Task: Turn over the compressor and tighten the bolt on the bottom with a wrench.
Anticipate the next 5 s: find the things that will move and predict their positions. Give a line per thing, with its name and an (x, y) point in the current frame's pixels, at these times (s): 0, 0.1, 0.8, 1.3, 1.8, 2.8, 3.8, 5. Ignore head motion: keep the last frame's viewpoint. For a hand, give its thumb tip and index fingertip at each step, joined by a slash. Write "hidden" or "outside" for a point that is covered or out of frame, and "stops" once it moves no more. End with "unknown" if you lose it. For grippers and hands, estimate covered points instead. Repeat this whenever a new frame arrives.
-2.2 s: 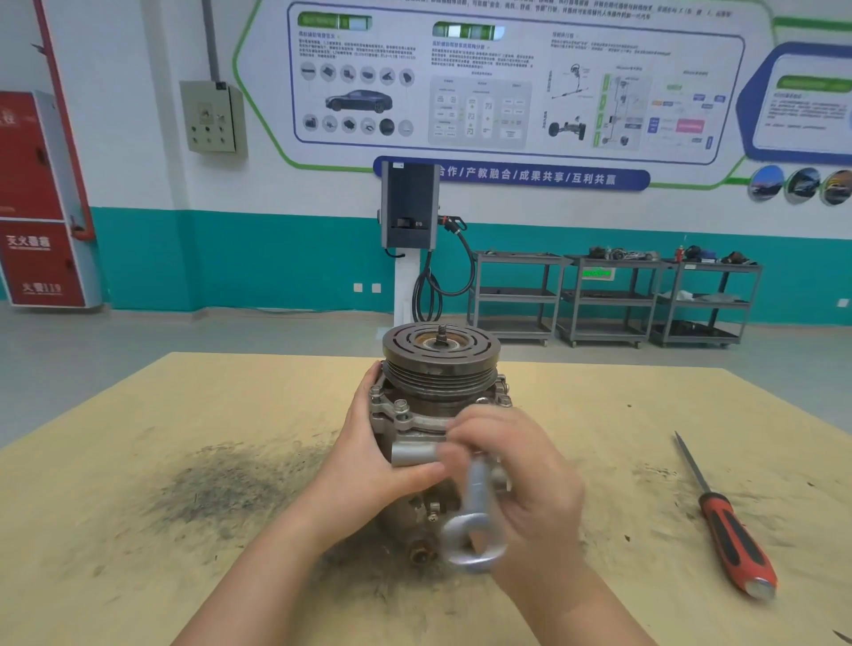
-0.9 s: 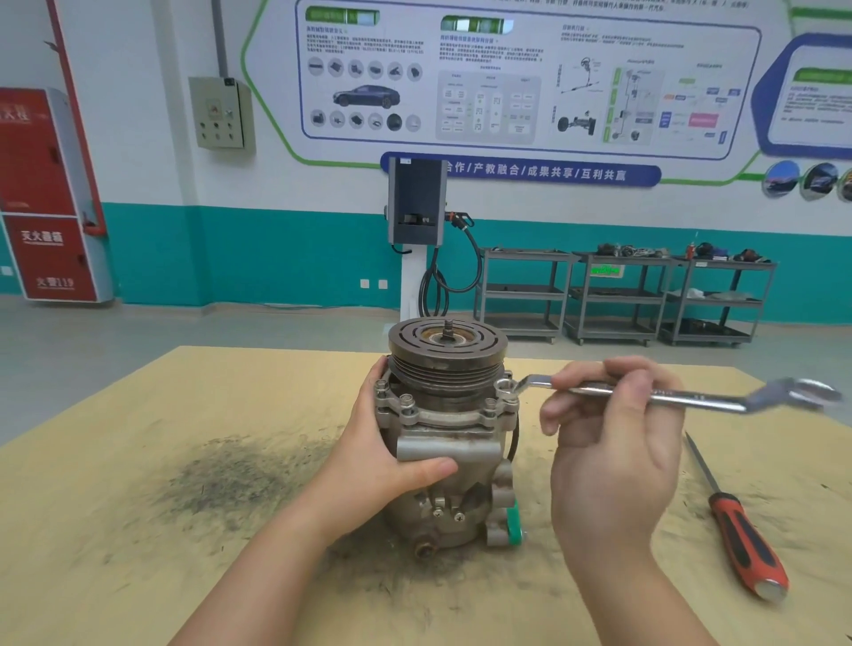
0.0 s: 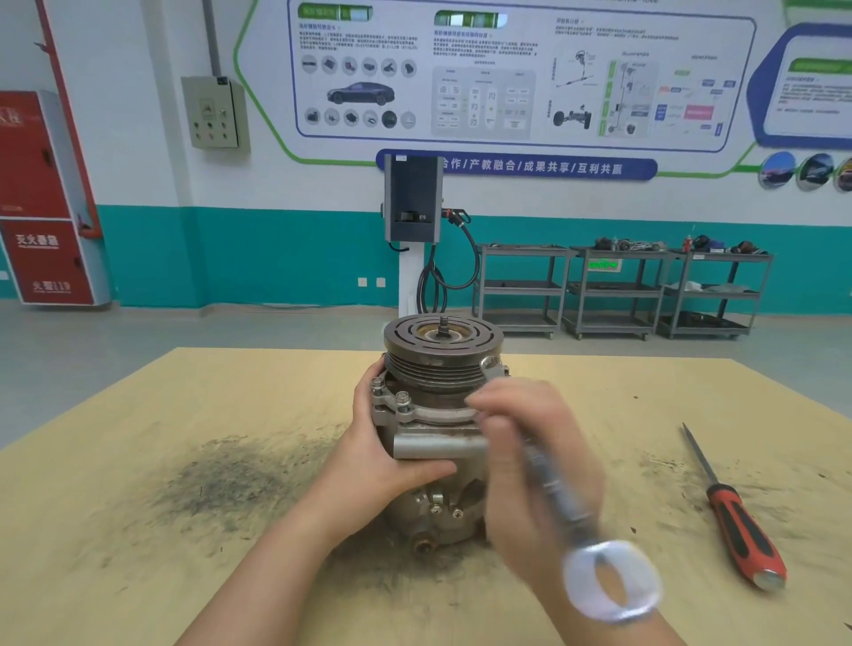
silver offset ring wrench: (543, 473) (642, 397) (544, 448) (625, 388) (624, 388) (608, 384) (600, 384) (608, 429)
right hand: (492, 401)/(462, 394) (600, 359)/(585, 354) (492, 399)/(469, 403) (601, 364)/(579, 365) (586, 361)/(561, 364) (579, 364)/(607, 336) (581, 369)/(586, 359) (561, 379)/(520, 396)

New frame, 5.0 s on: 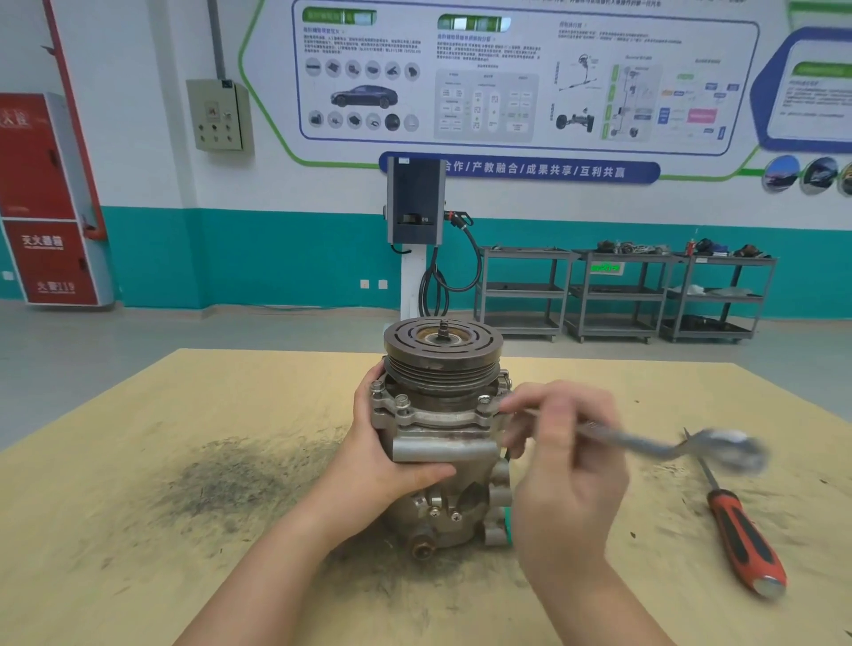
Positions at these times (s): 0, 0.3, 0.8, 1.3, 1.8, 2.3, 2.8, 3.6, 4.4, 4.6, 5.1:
silver offset ring wrench: (606, 434) (463, 481) (602, 396) (453, 482) (621, 395) (622, 413) (582, 443) (611, 380) (551, 501) (650, 431) (617, 395)
left hand: (455, 474)/(390, 361) (454, 461)/(391, 364) (453, 471)/(386, 360) (451, 455)/(387, 361) (456, 471)/(386, 359) (459, 475)/(383, 356) (432, 518)/(378, 352) (385, 356)/(394, 393) (469, 465)/(394, 351) stops
right hand: (559, 383)/(519, 400) (443, 425)/(431, 425) (572, 387)/(572, 374) (437, 427)/(436, 435) (597, 371)/(603, 350) (588, 379)/(580, 383) (535, 377)/(527, 418) (598, 353)/(583, 369) (506, 410)/(486, 431) (629, 368)/(563, 406) (590, 351)/(561, 382)

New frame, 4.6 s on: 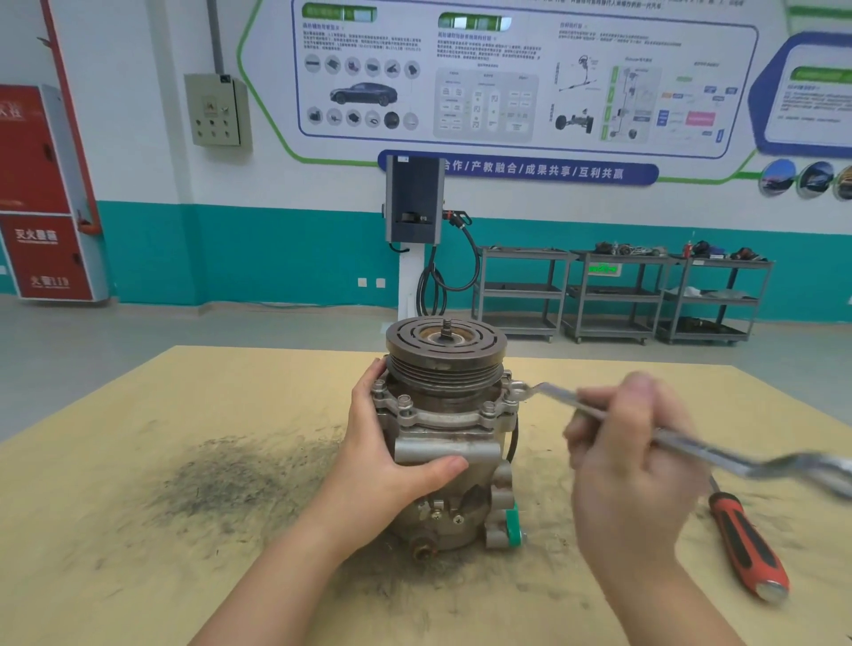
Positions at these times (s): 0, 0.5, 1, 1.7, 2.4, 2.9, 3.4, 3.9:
silver offset ring wrench: (659, 436) (623, 397) (487, 506) (602, 393) (641, 418) (610, 478) (643, 398) (623, 407)
right hand: (638, 371)/(569, 408) (595, 352)/(567, 384) (457, 437)/(467, 445) (585, 361)/(561, 382) (608, 361)/(562, 402) (550, 390)/(528, 449) (614, 354)/(573, 383) (582, 359)/(550, 399)

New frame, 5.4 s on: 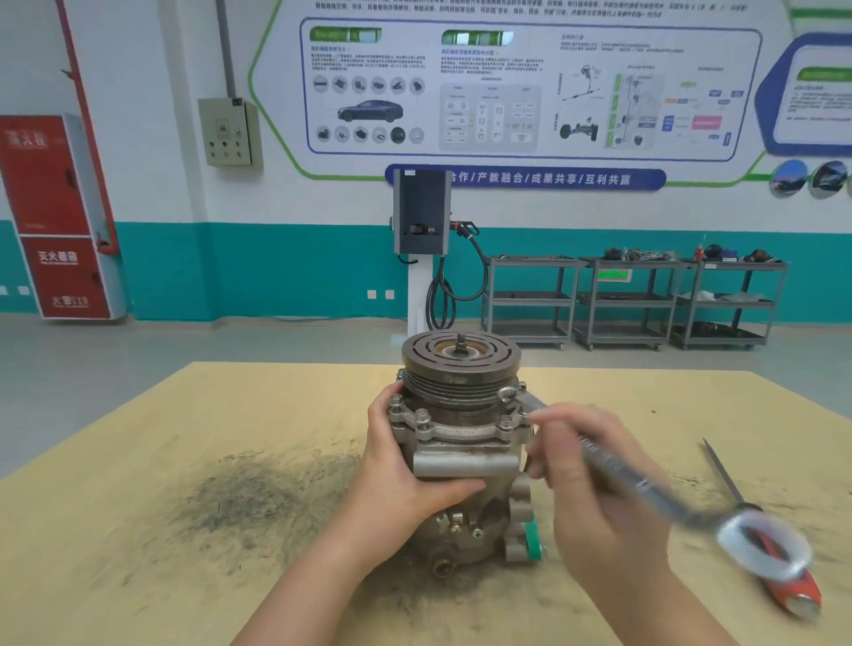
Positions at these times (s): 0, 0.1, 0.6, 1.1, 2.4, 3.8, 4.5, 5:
silver offset ring wrench: (620, 473) (655, 418) (637, 413) (665, 453) (507, 518) (679, 420) (534, 519) (637, 415)
left hand: (497, 489)/(411, 374) (496, 493)/(413, 375) (495, 497)/(411, 377) (496, 494)/(412, 378) (493, 486)/(411, 376) (479, 478)/(409, 380) (490, 488)/(412, 381) (483, 483)/(413, 383)
right hand: (548, 425)/(527, 422) (604, 394)/(571, 407) (587, 397)/(565, 413) (588, 405)/(545, 416) (475, 458)/(481, 441) (644, 389)/(593, 407) (489, 464)/(476, 449) (594, 395)/(570, 414)

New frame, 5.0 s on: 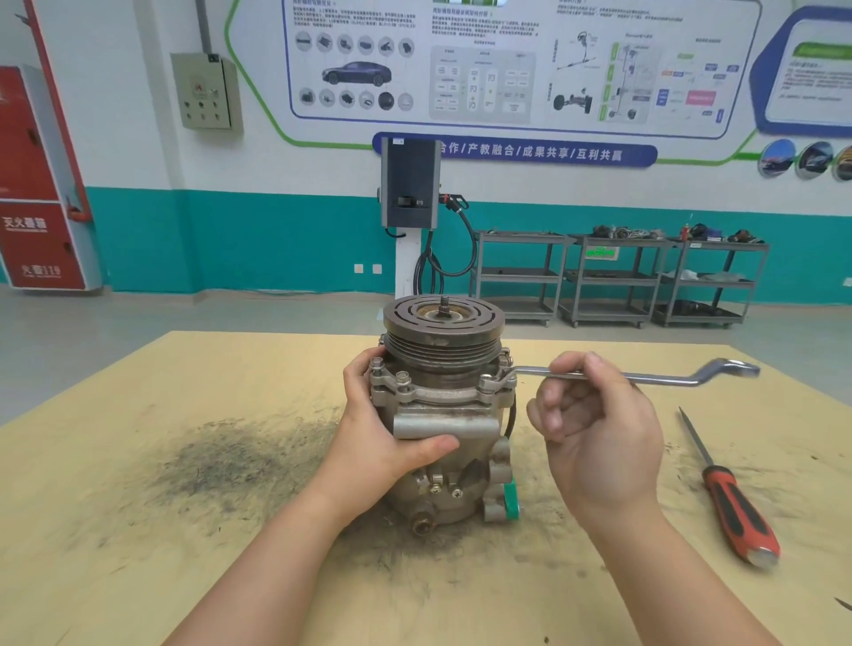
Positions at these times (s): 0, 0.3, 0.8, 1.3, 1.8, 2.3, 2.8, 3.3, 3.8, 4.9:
silver offset ring wrench: (618, 377) (623, 383) (678, 434) (658, 376) (684, 411) (714, 411) (638, 366) (524, 478) (625, 378) (626, 441)
metal compressor with pulley: (443, 416) (445, 416) (453, 418) (461, 420) (460, 422) (464, 423) (457, 417) stops
left hand: (464, 445)/(394, 345) (461, 446)/(393, 347) (499, 450)/(407, 353) (433, 369)/(355, 322) (446, 411)/(403, 373) (494, 426)/(394, 368) (446, 412)/(391, 350) (494, 431)/(372, 342) (476, 430)/(376, 329) (475, 432)/(376, 332)
right hand: (576, 359)/(552, 375) (574, 368)/(551, 380) (595, 372)/(554, 377) (612, 356)/(606, 373) (618, 377)/(581, 395) (651, 359)/(605, 375) (601, 343)/(596, 369) (488, 407)/(490, 397) (582, 349)/(555, 366) (545, 390)/(521, 393)

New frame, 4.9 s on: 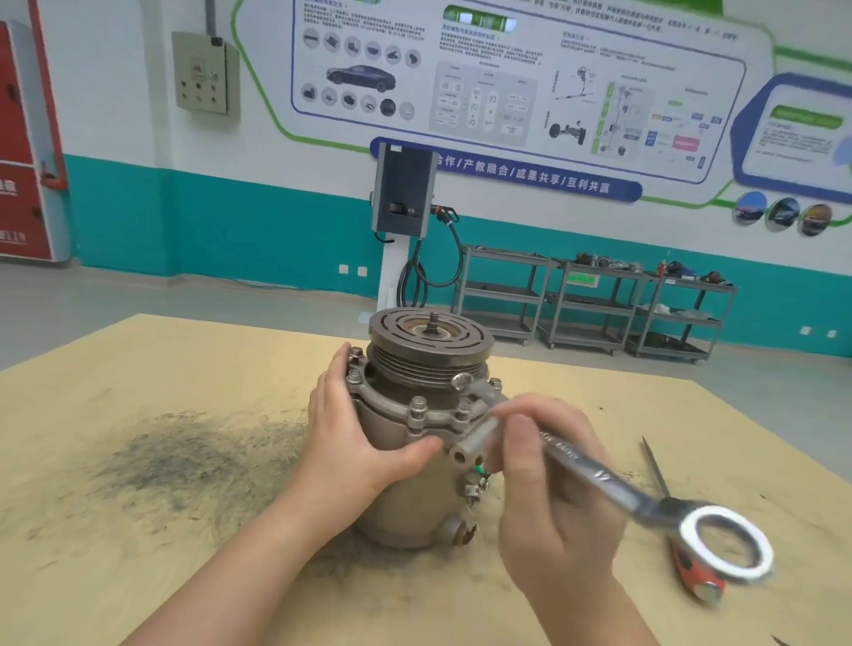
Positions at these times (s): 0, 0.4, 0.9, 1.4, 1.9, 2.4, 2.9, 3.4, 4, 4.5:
silver offset ring wrench: (586, 469) (587, 401) (568, 397) (465, 503) (585, 401) (446, 506) (589, 410) (602, 447) (600, 405) (590, 400)
right hand: (512, 411)/(488, 413) (554, 382)/(549, 395) (557, 385)/(549, 392) (431, 443)/(429, 434) (558, 385)/(541, 393) (420, 441)/(421, 427) (556, 395)/(538, 400) (548, 402)/(547, 416) (562, 384)/(551, 397) (561, 384)/(555, 394)

